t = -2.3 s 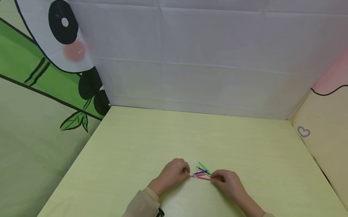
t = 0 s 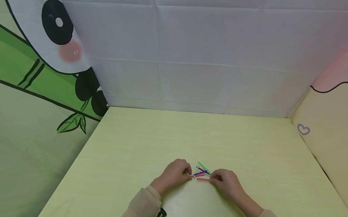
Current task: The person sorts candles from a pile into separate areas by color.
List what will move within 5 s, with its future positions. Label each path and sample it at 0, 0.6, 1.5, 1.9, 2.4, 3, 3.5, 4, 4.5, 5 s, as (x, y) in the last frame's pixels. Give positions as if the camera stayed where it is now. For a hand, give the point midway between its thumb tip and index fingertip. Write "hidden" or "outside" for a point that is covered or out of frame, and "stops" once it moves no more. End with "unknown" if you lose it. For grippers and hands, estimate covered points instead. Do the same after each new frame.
pink candle: (204, 180) (204, 184) (203, 192) (202, 194) (202, 196) (202, 196) (202, 197) (202, 197) (201, 199) (204, 196)
pink candle: (198, 175) (199, 176) (200, 175) (200, 176) (199, 176) (195, 175) (196, 173) (198, 176) (199, 180) (201, 183)
green candle: (196, 171) (196, 171) (196, 171) (196, 171) (196, 171) (208, 179) (222, 184) stops
right hand: (205, 180) (206, 185) (205, 193) (204, 194) (203, 196) (203, 196) (204, 197) (204, 197) (202, 198) (204, 195)

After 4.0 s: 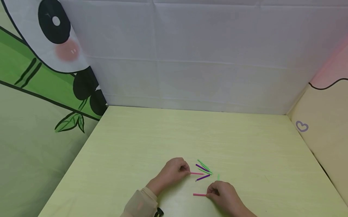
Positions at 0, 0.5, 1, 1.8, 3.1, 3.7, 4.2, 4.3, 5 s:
pink candle: (196, 174) (197, 178) (199, 180) (202, 182) (203, 187) (204, 188) stops
purple candle: (203, 178) (203, 178) (203, 178) (203, 178) (203, 178) (203, 178) (210, 172) stops
left hand: (184, 172) (185, 176) (186, 179) (190, 180) (191, 185) (192, 186) (191, 187) stops
right hand: (202, 195) (200, 195) (202, 192) (208, 183) (210, 176) (207, 174) (206, 173) stops

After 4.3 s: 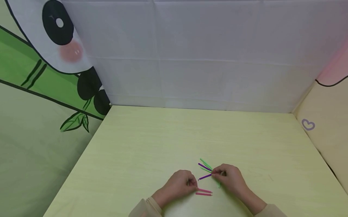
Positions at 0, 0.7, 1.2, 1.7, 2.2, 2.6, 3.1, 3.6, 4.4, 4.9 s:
left hand: (192, 188) (191, 189) (191, 190) (192, 189) (192, 189) (191, 189) (190, 185) (190, 183) (191, 180) (191, 180)

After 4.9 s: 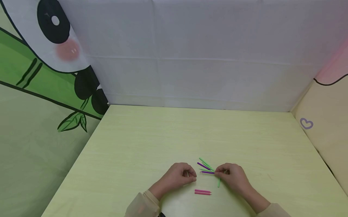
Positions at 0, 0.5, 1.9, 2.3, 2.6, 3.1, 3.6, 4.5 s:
purple candle: (208, 172) (211, 171) (219, 167) (220, 167) (221, 166) (222, 165) (227, 164) (230, 163)
left hand: (191, 178) (190, 177) (191, 175) (191, 175) (191, 174) (191, 174) (191, 170) (193, 165)
right hand: (211, 173) (213, 172) (220, 168) (222, 168) (223, 167) (225, 166) (229, 164) (232, 164)

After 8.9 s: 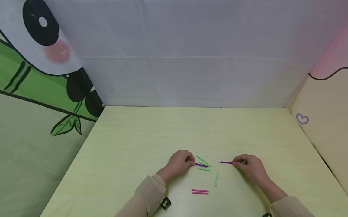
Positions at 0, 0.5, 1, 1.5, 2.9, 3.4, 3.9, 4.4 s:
purple candle: (201, 165) (203, 163) (206, 163) (207, 165) (213, 158) (216, 157) (217, 159) (218, 159)
left hand: (190, 163) (192, 161) (194, 161) (195, 163) (201, 157) (204, 156) stops
right hand: (228, 163) (227, 162) (226, 164) (224, 169) (220, 170) (217, 170) (215, 172) (214, 172)

